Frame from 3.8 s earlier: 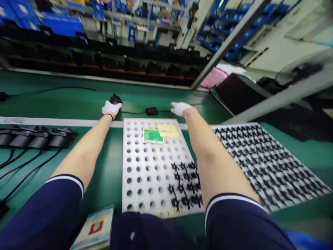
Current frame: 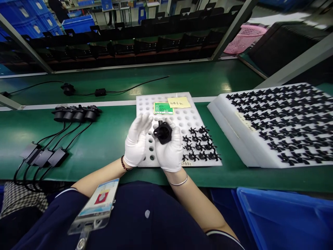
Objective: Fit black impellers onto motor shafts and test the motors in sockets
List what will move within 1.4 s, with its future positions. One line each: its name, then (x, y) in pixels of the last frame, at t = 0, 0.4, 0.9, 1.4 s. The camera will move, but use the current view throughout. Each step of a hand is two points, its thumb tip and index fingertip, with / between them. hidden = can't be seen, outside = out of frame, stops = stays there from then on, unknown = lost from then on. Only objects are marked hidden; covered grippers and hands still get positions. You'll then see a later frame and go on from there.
black pump cover with shaft: (163, 132) (172, 127) (165, 125) (160, 124)
left hand: (145, 131)/(142, 115) (150, 155)/(159, 143) (156, 155)/(162, 136) (92, 127)/(90, 114)
right hand: (175, 129)/(163, 119) (178, 119)/(170, 119) unknown

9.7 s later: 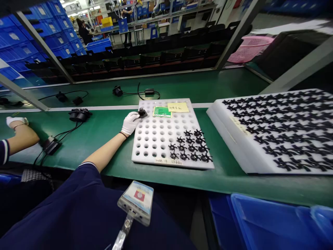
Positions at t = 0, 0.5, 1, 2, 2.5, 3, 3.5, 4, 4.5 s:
bunch of black pump covers: hidden hidden outside hidden (196, 97) (177, 112) (177, 122) (175, 120) (175, 120)
black pump cover with shaft: hidden hidden hidden hidden hidden hidden hidden (181, 135) (219, 148)

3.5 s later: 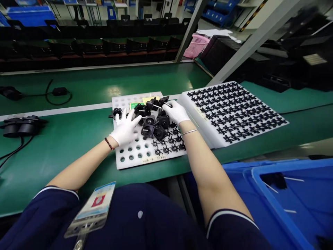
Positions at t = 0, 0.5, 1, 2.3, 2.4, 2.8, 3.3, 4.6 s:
black pump cover with shaft: hidden (160, 131) (192, 138) (132, 176) (126, 176) (105, 176) (104, 164) (129, 162)
black impeller: hidden hidden hidden (107, 171) (105, 171) (87, 177) (82, 178) (128, 158)
left hand: (137, 134)/(141, 118) (146, 139)/(148, 132) (151, 143)/(150, 144) (104, 168)/(104, 166) (99, 169)/(100, 167) (77, 180)/(85, 168) (72, 181)/(77, 171) (100, 225)/(103, 179)
right hand: (162, 106)/(163, 106) (155, 134)/(161, 124) (201, 138)/(195, 132) (134, 172)/(126, 159) (125, 174)/(119, 159) (100, 175)/(101, 157) (102, 159)/(99, 150) (134, 146)/(119, 157)

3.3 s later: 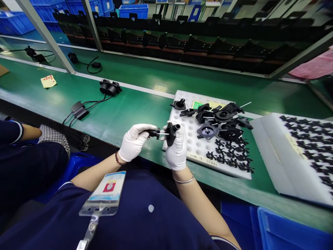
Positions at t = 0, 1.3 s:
black pump cover with shaft: (171, 133) (185, 146)
black impeller: (153, 133) (186, 142)
left hand: (149, 131)/(149, 127) (163, 170)/(168, 143)
right hand: (177, 128)/(167, 122) (197, 135)/(180, 136)

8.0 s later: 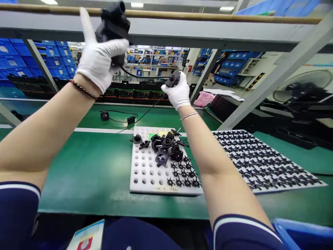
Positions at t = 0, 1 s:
black pump motor with cable: (113, 31) (156, 118)
left hand: (119, 45)/(82, 3) (161, 121)/(157, 116)
right hand: (157, 88)/(165, 77) (183, 117)/(188, 121)

